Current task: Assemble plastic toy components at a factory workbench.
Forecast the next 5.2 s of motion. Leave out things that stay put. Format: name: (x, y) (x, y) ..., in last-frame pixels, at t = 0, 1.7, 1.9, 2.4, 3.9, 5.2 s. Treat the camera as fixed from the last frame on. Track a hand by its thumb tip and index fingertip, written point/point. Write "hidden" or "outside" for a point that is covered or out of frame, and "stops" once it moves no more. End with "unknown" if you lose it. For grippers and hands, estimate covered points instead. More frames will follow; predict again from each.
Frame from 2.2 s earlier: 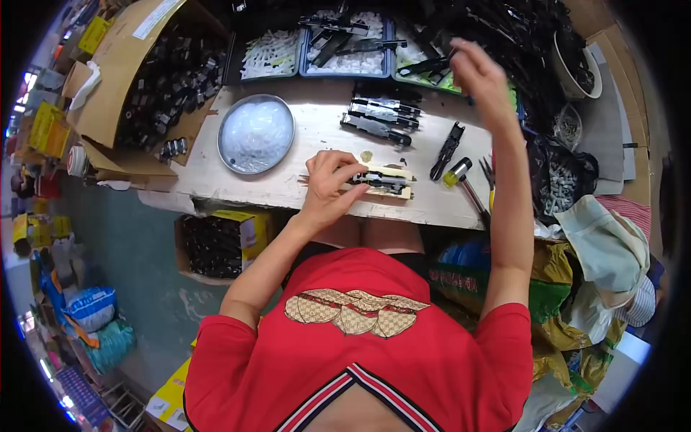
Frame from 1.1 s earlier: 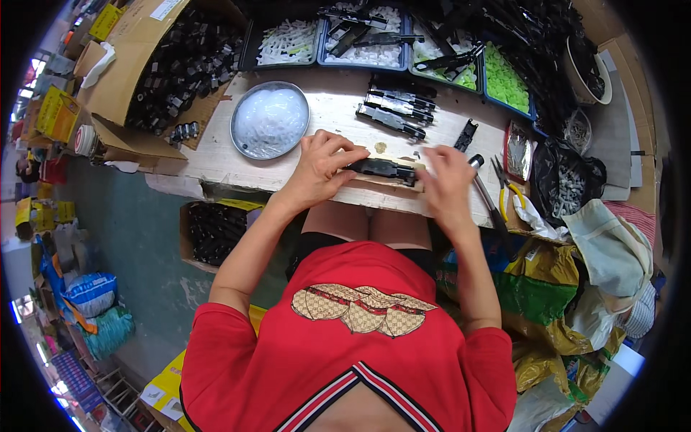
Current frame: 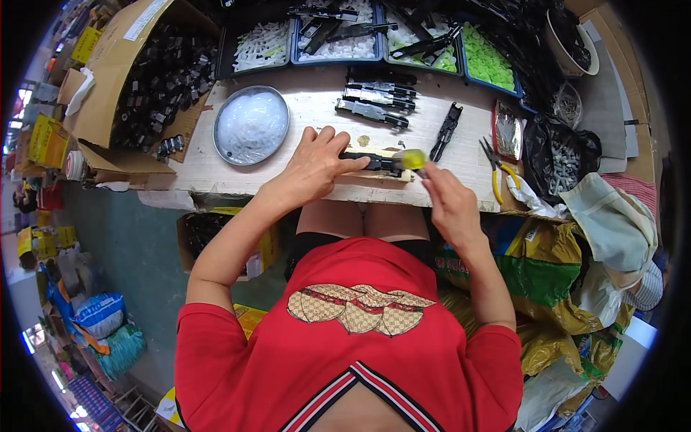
small mallet with yellow and black head: (410, 160) (351, 117) (345, 115) (476, 138) hidden (460, 137)
black plastic toy housing: (375, 166) (375, 166) (375, 166) (373, 162) (372, 113) (372, 113)
black plastic cover plate: (374, 162) (374, 162) (374, 162) (373, 158) (370, 109) (370, 109)
black plastic toy housing: (446, 132) (446, 132) (446, 132) (446, 132) (442, 135) (343, 162)
small black and silver block: hidden hidden hidden hidden (177, 142) (263, 159)
left hand: (328, 172)/(366, 160) (370, 198)/(378, 177) (367, 199)/(376, 180) (350, 167)/(366, 154) (183, 150)/(182, 147) (258, 149)/(258, 141)
right hand: (426, 183)/(424, 166) (374, 141)/(371, 132) (365, 141)/(369, 137) (482, 159)/(486, 149) (449, 108)/(453, 93) (359, 176)/(344, 162)

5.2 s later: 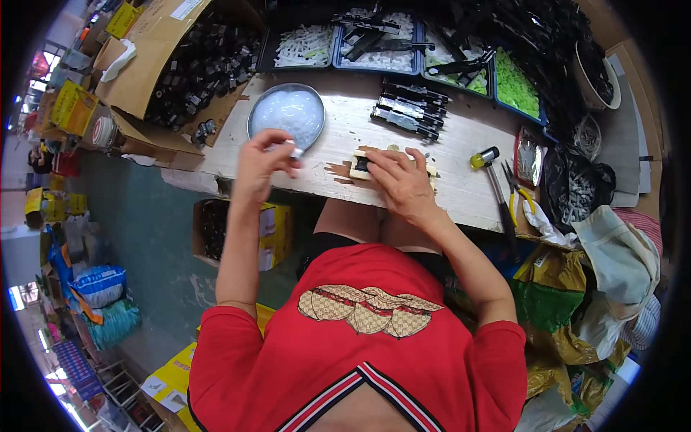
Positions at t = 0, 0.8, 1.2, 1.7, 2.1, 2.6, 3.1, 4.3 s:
black plastic toy housing: (373, 166) hidden hidden hidden hidden hidden (392, 171) (392, 171)
small black and silver block: (295, 153) (370, 166) (374, 167) (372, 170) (372, 166) (369, 164) stops
left hand: (291, 143)/(292, 136) (365, 164)/(359, 161) (367, 169)/(370, 161) (364, 176)/(368, 165) (366, 171)/(373, 157) (364, 164)/(361, 156) (367, 87)/(366, 82) (378, 46)/(386, 44)
right hand: (384, 183)/(372, 167) (383, 172)/(382, 162) (384, 172)/(383, 162) (384, 172)/(383, 162) (385, 172)/(383, 162) (384, 169)/(383, 162) (497, 152)/(497, 145) (532, 162)/(533, 159)

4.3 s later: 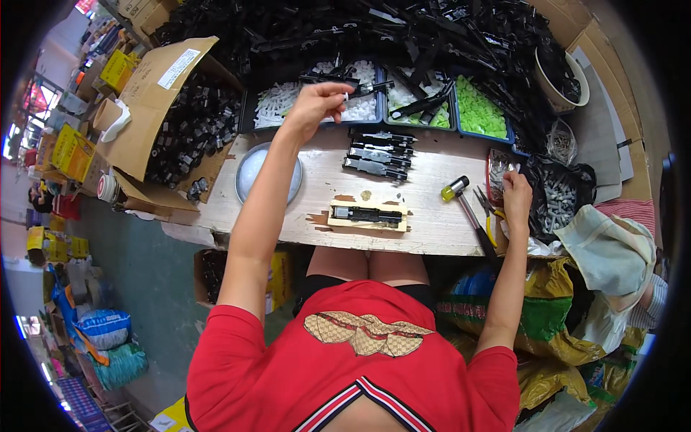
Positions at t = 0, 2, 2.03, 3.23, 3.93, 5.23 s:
left hand: (344, 98)/(351, 94) (350, 201)/(350, 186) (347, 200)/(346, 185) (393, 132)/(396, 131) (395, 112)/(397, 107) (377, 206)/(386, 196)
right hand: (508, 180)/(508, 177) (372, 204)/(374, 201) (373, 205)/(376, 203) (428, 193)/(430, 191) (435, 200)/(437, 196) (387, 185)/(388, 180)

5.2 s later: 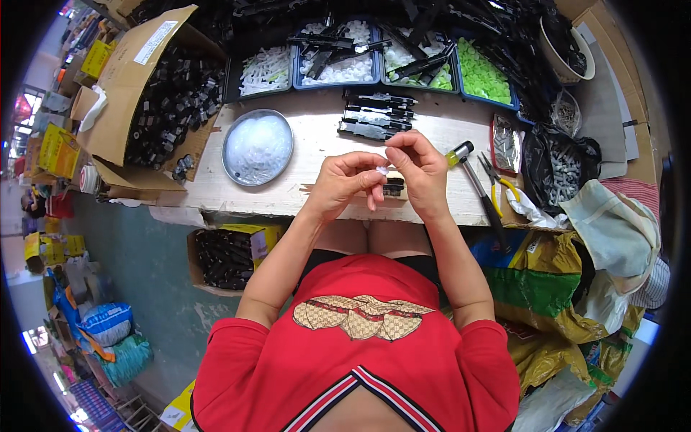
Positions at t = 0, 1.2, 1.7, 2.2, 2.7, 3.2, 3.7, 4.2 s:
small white plastic catch: (382, 171) (357, 181) (354, 182) (352, 184) (352, 184) hidden hidden hidden
small green plastic piece: hidden hidden hidden hidden hidden (431, 130) (385, 175) (378, 180)
left hand: (377, 174)/(386, 163) (354, 193)/(355, 174) (358, 186)/(357, 175) (461, 92)/(458, 89) (471, 85)/(469, 84) (430, 136)/(436, 130) (381, 180)/(387, 170) (377, 187)/(378, 177)
right hand: (387, 151)/(388, 145) (370, 187)/(368, 181) (375, 192)/(368, 184) (456, 167)/(454, 159) (506, 143)/(505, 140) (503, 142)/(502, 140) (419, 159)/(415, 155) (388, 165)/(385, 165)

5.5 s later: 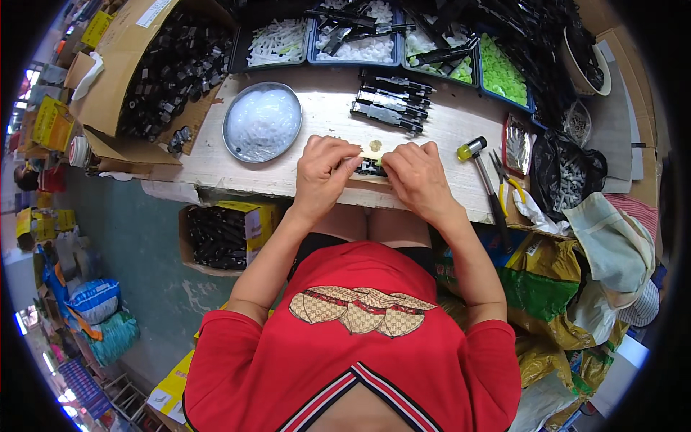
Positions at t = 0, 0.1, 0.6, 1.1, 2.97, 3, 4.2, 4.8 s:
thin white plastic pin: hidden hidden hidden hidden (243, 99) (245, 110) (332, 154) (350, 167)
left hand: (358, 160)/(358, 154) (363, 170)/(362, 163) (367, 175)/(369, 169) (373, 172)/(372, 160) (242, 104)/(244, 97) (244, 116)/(246, 110) (326, 144)/(331, 141) (345, 150)/(350, 153)
right hand: (390, 168)/(389, 164) (389, 171)/(389, 167) (384, 174)/(379, 170) (472, 152)/(472, 148) (553, 185)/(556, 179) (554, 185)/(556, 178) (379, 169)/(379, 161) (387, 175)/(379, 170)

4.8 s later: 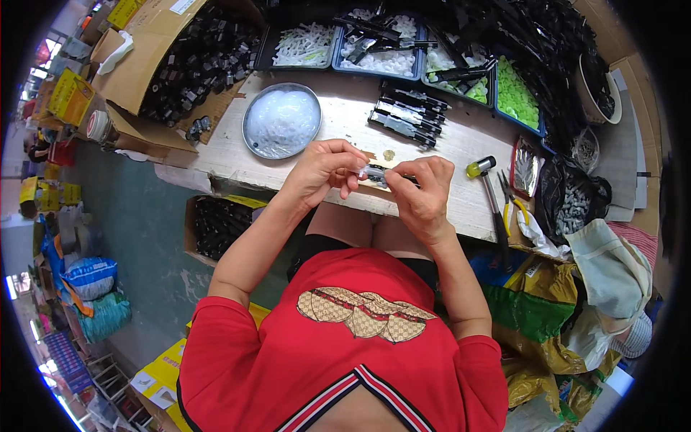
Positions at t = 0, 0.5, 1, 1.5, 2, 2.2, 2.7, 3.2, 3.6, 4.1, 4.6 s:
small mallet with yellow and black head: (480, 166) (480, 166) (480, 166) (480, 166) (480, 166) (480, 166) (480, 166) (480, 166) (480, 166) (480, 166) (427, 184)
small gray plastic tube: (377, 172) (413, 180) (407, 180) (406, 179) (404, 181) (404, 181) (404, 181) (404, 181) hidden hidden hidden
black plastic cover plate: (458, 73) (458, 73) (458, 73) (458, 73) (458, 73) (458, 73) (461, 60) (410, 153) (374, 171) (391, 176) (391, 176)
left hand: (359, 156)/(364, 159) (384, 183)/(385, 170) (384, 182)/(386, 167) (384, 182)/(383, 181) (380, 185)/(379, 183) (382, 184)/(382, 181) (383, 185)/(382, 183) (368, 181)/(366, 145) (364, 182)/(370, 154) (363, 183)/(385, 169) (346, 183)/(384, 173)
right hand: (397, 184)/(391, 177) (431, 189)/(432, 181) (418, 191)/(419, 179) (427, 194)/(419, 183) (427, 185)/(424, 176) (471, 116)/(466, 109) (471, 77)/(472, 61) (416, 167)/(417, 147) (383, 185)/(383, 165) (487, 191)/(495, 180) (440, 208)/(441, 192)

